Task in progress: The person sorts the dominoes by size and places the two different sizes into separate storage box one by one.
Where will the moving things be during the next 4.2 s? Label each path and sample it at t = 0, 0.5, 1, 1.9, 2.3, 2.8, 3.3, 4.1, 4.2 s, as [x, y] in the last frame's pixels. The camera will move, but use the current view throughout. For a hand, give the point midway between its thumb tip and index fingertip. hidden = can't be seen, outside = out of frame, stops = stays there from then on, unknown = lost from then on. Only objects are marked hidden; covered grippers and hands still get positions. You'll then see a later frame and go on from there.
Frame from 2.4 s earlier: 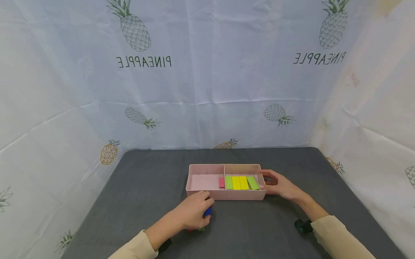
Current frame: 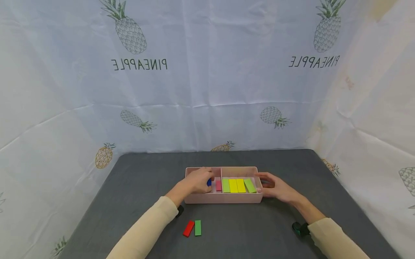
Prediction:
left hand: [212, 187] [218, 190] [217, 190] [214, 183] [209, 187] [203, 197] [199, 220] [199, 233] [199, 233]

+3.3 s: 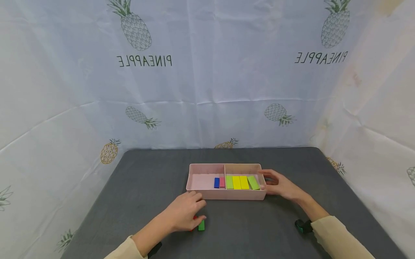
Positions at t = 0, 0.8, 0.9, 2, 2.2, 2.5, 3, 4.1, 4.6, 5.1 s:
dark green domino: [202, 224] [202, 223] [202, 223] [207, 197] [209, 191] [209, 184] [209, 178] [213, 181] stops
left hand: [203, 216] [203, 228] [203, 228] [209, 200] [210, 194] [212, 187] [211, 181] [217, 184] [215, 177] [208, 184]

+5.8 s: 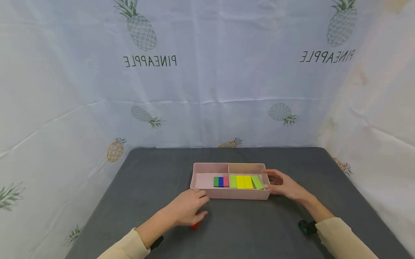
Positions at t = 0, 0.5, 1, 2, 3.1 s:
red domino: [196, 224] [196, 224] [197, 224] [207, 191] [209, 177]
left hand: [206, 211] [204, 227] [200, 227] [210, 194] [211, 181]

